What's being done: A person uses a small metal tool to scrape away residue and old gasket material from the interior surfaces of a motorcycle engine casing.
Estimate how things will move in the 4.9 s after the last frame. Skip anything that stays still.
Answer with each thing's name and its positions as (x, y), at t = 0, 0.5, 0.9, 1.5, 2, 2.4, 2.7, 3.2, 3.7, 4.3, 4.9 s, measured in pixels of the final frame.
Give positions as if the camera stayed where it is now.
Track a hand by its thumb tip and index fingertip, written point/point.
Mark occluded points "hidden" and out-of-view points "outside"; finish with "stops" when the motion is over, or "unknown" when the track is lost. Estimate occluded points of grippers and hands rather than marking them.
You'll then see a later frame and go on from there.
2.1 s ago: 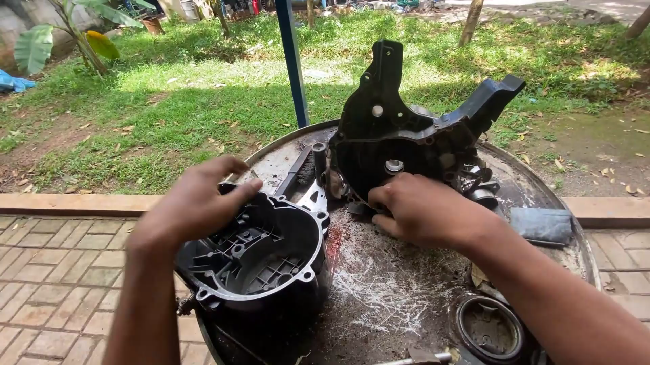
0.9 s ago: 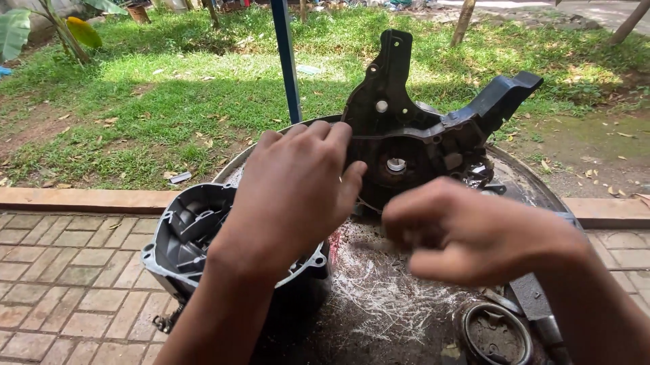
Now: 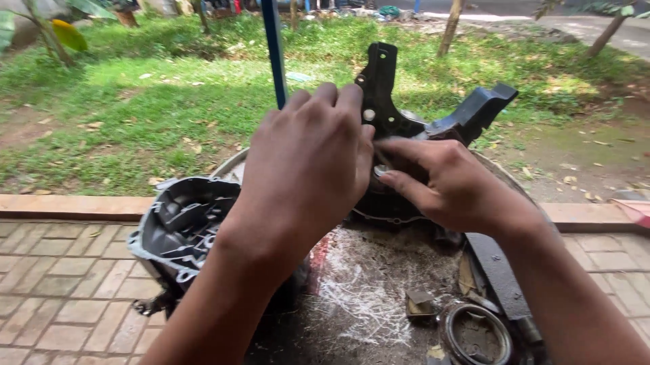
black engine crankcase half with two mounting arms: (401, 134) (401, 134) (393, 144) stops
thin metal scraper tool: (381, 161) (390, 221) (392, 190) (391, 183) stops
left hand: (368, 135)/(354, 116) (361, 179)/(338, 94) (333, 172)/(341, 148) (332, 173)/(340, 159) (337, 178)/(343, 154) (343, 187)/(348, 145) (345, 188)/(343, 136) (348, 188)/(344, 134) stops
right hand: (384, 179)/(374, 145) (408, 214)/(372, 208) (384, 192)/(369, 191) (377, 183)/(366, 175) (369, 189)/(362, 179) (367, 188)/(362, 180) (367, 189)/(362, 176) (369, 186)/(363, 172) stops

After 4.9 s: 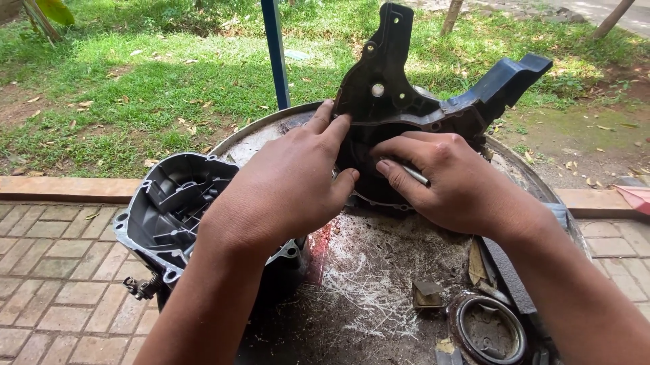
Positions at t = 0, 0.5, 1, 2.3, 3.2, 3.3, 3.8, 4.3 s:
left hand: (357, 175)/(347, 111) (356, 173)/(351, 115) (350, 174)/(347, 110) (332, 177)/(350, 119) stops
right hand: (380, 169)/(371, 154) (379, 171)/(371, 159) (381, 170)/(373, 154) (385, 171)/(374, 157) (389, 168)/(376, 150) (389, 180)/(372, 165) (389, 161)/(376, 140) (384, 176)/(368, 161)

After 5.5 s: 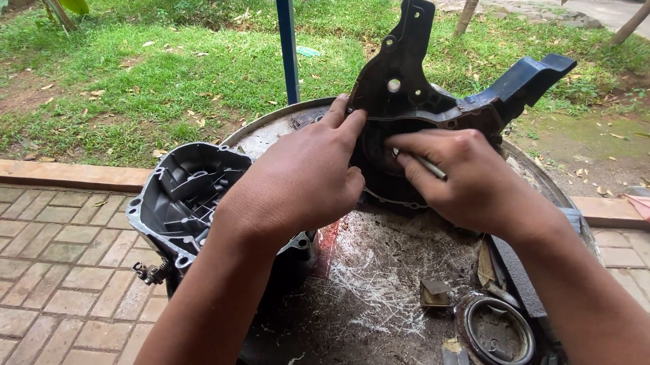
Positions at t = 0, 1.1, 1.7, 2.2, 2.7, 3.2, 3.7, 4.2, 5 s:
thin metal scraper tool: (418, 159) (422, 156) (419, 162) (413, 175) (409, 160) (400, 173) (410, 158) (408, 175) (413, 155)
left hand: (347, 173)/(363, 124) (349, 173)/(364, 111) (350, 173)/(362, 111) (347, 173)/(361, 113) (350, 174)/(364, 117) (342, 166)/(360, 109) (342, 164)/(359, 107) (342, 166)/(359, 105) (330, 173)/(362, 107)
right hand: (401, 163)/(386, 142) (402, 156)/(387, 132) (399, 162)/(384, 141) (398, 181)/(376, 165) (389, 166)/(383, 124) (388, 181)/(401, 189) (396, 161)/(415, 172) (394, 181)/(422, 201) (403, 155)/(425, 170)

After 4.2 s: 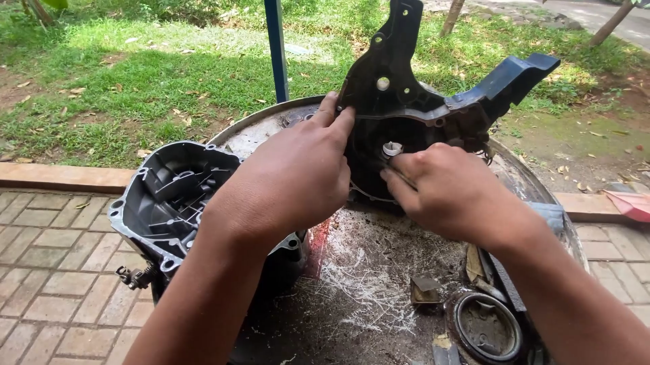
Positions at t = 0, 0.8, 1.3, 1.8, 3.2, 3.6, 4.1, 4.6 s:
black engine crankcase half with two mounting arms: (411, 120) (408, 119) (411, 119) (408, 116) (377, 142) (385, 138) (387, 138) (374, 141)
thin metal scraper tool: (398, 173) (402, 153) (390, 173) (397, 155) (409, 170) (425, 156) (417, 181) (417, 174)
left hand: (332, 165)/(348, 103) (320, 172)/(351, 105) (324, 167)/(345, 116) (318, 160)/(349, 92) (329, 135)/(305, 25) (345, 127)/(315, 59) (349, 121)/(315, 43) (358, 163)/(342, 150)
right hand: (384, 179)/(412, 199) (393, 154)/(414, 168) (379, 177)/(404, 191) (387, 160)/(404, 176) (385, 180)/(372, 174) (396, 165)/(382, 158) (383, 186)/(366, 179) (384, 183)/(367, 177)

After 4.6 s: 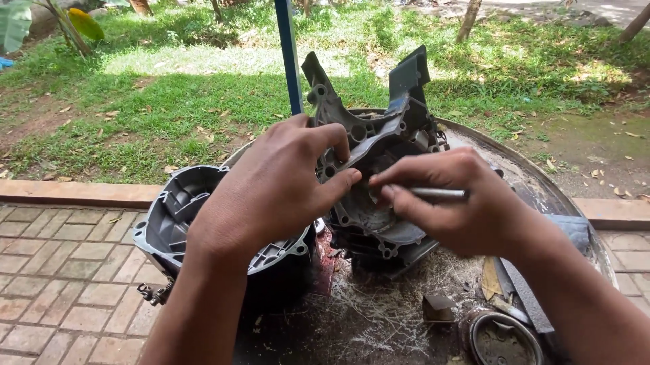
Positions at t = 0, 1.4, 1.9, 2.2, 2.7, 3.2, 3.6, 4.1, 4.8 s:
black engine crankcase half with two mounting arms: (377, 160) (386, 157) (388, 160) (396, 160) (384, 159) (383, 159) (378, 157) (381, 156) (385, 158)
thin metal scraper tool: (420, 193) (420, 200) (401, 236) (414, 239) (406, 240) (401, 244) (408, 239) (407, 217) (412, 231)
left hand: (361, 182)/(346, 170) (364, 180)/(351, 156) (364, 182)/(354, 163) (371, 186)/(359, 175) (360, 179)/(349, 167) (360, 179)/(347, 168) (356, 178)/(349, 162) (361, 182)/(350, 161) (365, 184)/(354, 166)
right hand: (387, 202)/(371, 195) (391, 199)/(380, 207) (381, 233)/(396, 234) (387, 237)/(401, 234) (383, 245)/(411, 246) (371, 237)/(395, 240) (376, 234)/(402, 238) (377, 210)/(367, 194) (382, 226)/(400, 226)

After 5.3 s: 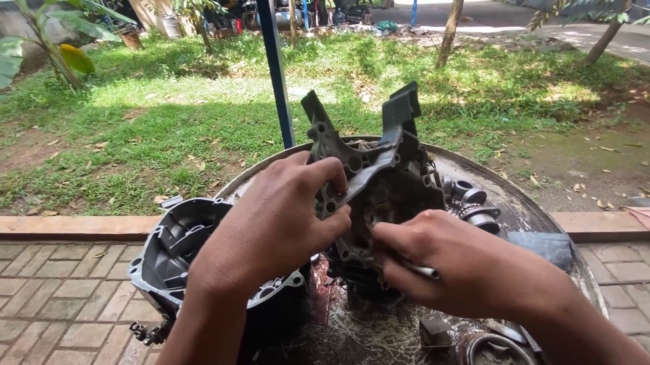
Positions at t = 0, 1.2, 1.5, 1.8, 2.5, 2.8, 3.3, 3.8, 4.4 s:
thin metal scraper tool: (408, 266) (445, 203) (430, 214) (434, 212) (437, 206) (438, 203) (418, 235) (429, 217) (442, 202)
right hand: (382, 269)/(398, 269) (418, 210)/(420, 230) (410, 218)/(447, 241) (406, 220)/(438, 249) (412, 209)/(422, 229) (412, 212)/(418, 225) (389, 241)/(440, 252) (404, 219)/(439, 246) (417, 213)/(423, 235)

